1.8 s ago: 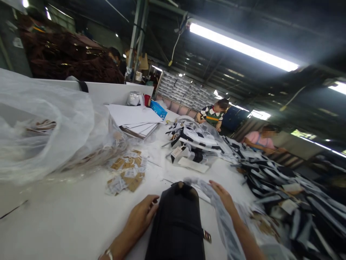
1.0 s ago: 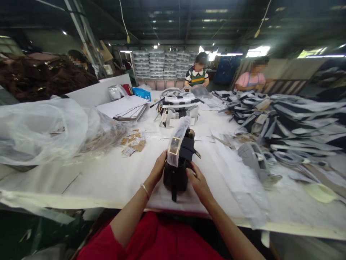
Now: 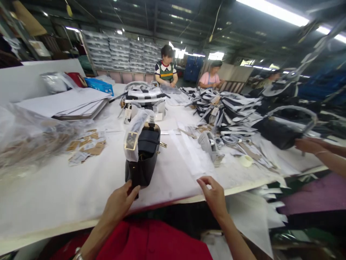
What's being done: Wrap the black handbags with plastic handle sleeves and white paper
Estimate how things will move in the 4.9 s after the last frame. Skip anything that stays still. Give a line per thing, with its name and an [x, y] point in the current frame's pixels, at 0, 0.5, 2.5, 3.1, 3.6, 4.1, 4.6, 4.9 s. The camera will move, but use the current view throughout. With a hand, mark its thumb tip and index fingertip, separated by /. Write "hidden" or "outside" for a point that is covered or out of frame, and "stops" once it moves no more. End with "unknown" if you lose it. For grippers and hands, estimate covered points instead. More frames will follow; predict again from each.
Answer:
clear plastic strap sleeve: hidden hidden hidden [149, 206] [127, 220] [134, 204] [137, 201] [136, 200]
left hand: [137, 186]/[136, 189] [134, 188]/[134, 190] [162, 188]/[162, 191] [152, 198]/[152, 189] [128, 209]/[125, 216] [124, 201]/[126, 209] [126, 199]/[128, 208] [125, 198]/[126, 207]
right hand: [199, 180]/[200, 182] [215, 166]/[214, 167] [238, 154]/[239, 157] [151, 198]/[152, 192] [122, 205]/[136, 205] [142, 187]/[150, 188] [147, 186]/[152, 191] [149, 187]/[154, 180]

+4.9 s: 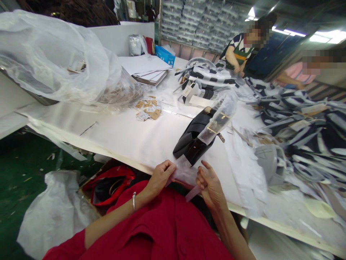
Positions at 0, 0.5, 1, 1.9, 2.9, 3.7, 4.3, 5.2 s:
clear plastic strap sleeve: [184, 172] [181, 176] [178, 173] [168, 176] stops
clear plastic strap sleeve: [193, 193] [189, 190] [198, 192] [183, 187] [183, 184] [186, 181] [182, 181] [184, 179]
left hand: [176, 165]/[173, 172] [185, 181]/[183, 177] [171, 168]/[168, 172] [165, 171]/[165, 174] [173, 175]/[171, 176] [170, 176]/[167, 177] stops
right hand: [201, 169]/[202, 164] [182, 170]/[187, 175] [192, 165]/[192, 167] [181, 166]/[182, 165] [180, 164]/[181, 162] [184, 163]/[185, 161] [183, 163]/[184, 160] [180, 164]/[181, 163]

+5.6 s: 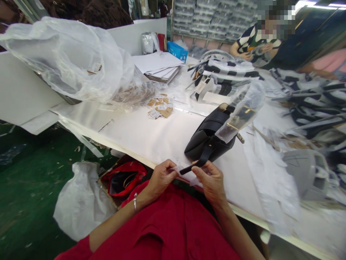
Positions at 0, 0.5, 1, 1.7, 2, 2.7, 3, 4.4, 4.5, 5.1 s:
clear plastic strap sleeve: [181, 173] [174, 175] [180, 163] [187, 172] [191, 170] [185, 177] [186, 174] [173, 176] [174, 175] [179, 185]
clear plastic strap sleeve: [194, 182] [197, 183] [197, 192] [203, 192] [205, 191] [205, 195] [203, 194] [194, 186] [194, 186] [200, 188]
left hand: [178, 172]/[176, 173] [175, 164]/[170, 167] [175, 146]/[175, 145] [193, 179]/[196, 167] [191, 174]/[189, 174] [184, 174]/[182, 177] [185, 178]/[184, 178] [177, 178]/[173, 178] [178, 178]/[174, 178] [185, 167]/[183, 174]
right hand: [192, 167]/[193, 165] [193, 167]/[193, 165] [187, 171]/[187, 161] [189, 169]/[193, 177] [191, 171]/[192, 170] [186, 175]/[186, 175] [186, 171]/[192, 179] [194, 166]/[194, 169] [193, 166]/[193, 169] [195, 166]/[196, 170]

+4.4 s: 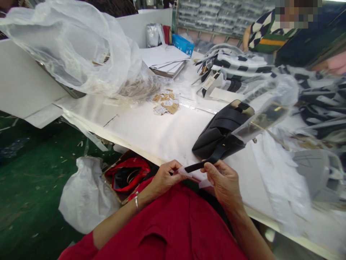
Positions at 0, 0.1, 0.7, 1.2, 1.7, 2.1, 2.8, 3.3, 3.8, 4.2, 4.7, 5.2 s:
clear plastic strap sleeve: [183, 173] [183, 173] [189, 183] [214, 152] [206, 164] [207, 159] [206, 162] [203, 163] [213, 152] [209, 164] [211, 149] [212, 148]
clear plastic strap sleeve: [205, 184] [205, 184] [212, 186] [227, 193] hidden hidden hidden hidden hidden hidden hidden hidden
left hand: [187, 175]/[182, 175] [188, 175]/[183, 175] [195, 164]/[192, 171] [213, 140]/[212, 145] [213, 142]/[209, 147] [202, 176]/[198, 180] [214, 138]/[210, 144] [212, 145]/[206, 150] [210, 163]/[219, 154] [213, 150]/[209, 156] [220, 149]/[209, 154] [221, 151]/[208, 155]
right hand: [205, 163]/[204, 166] [204, 164]/[203, 167] [206, 163]/[206, 167] [219, 161]/[213, 162] [218, 147]/[213, 157] [221, 147]/[220, 158] [220, 149]/[214, 153] [217, 144]/[214, 153] [221, 145]/[215, 155] [218, 144]/[217, 154] [281, 163]/[272, 164] outside

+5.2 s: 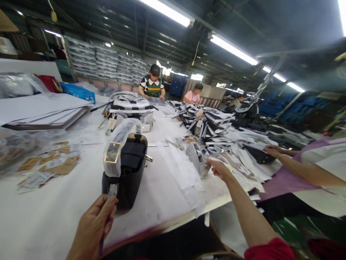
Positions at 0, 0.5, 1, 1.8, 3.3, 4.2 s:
black handbag: [126, 170] [127, 170] [121, 177] [116, 171] [111, 174] [109, 175]
clear plastic strap sleeve: [111, 196] [112, 196] [115, 200] [119, 198] [115, 201] [113, 206]
left hand: [117, 196]/[113, 206] [118, 195]/[115, 205] [118, 195]/[116, 206] [119, 201]/[120, 211] [111, 202]/[119, 213] [111, 204]/[117, 211]
right hand: [207, 160]/[207, 165] [212, 165]/[213, 167] [211, 179]/[213, 184] [117, 194]/[131, 197] [117, 207]/[114, 203] [113, 201]/[111, 199]

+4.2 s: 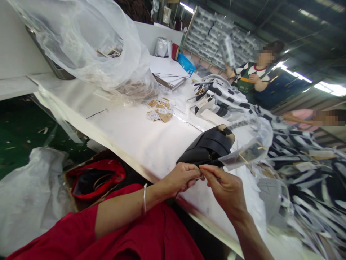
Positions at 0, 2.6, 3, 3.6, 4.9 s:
black handbag: [208, 149] [188, 132] [191, 135] [197, 141] [195, 139]
clear plastic strap sleeve: [200, 173] [164, 120] [164, 120] hidden hidden
left hand: [202, 172]/[201, 179] [172, 155]/[176, 143] [169, 155]/[172, 142] [178, 144]/[181, 140] [180, 177]/[175, 183]
right hand: [205, 171]/[200, 166] [215, 153]/[213, 144] unknown

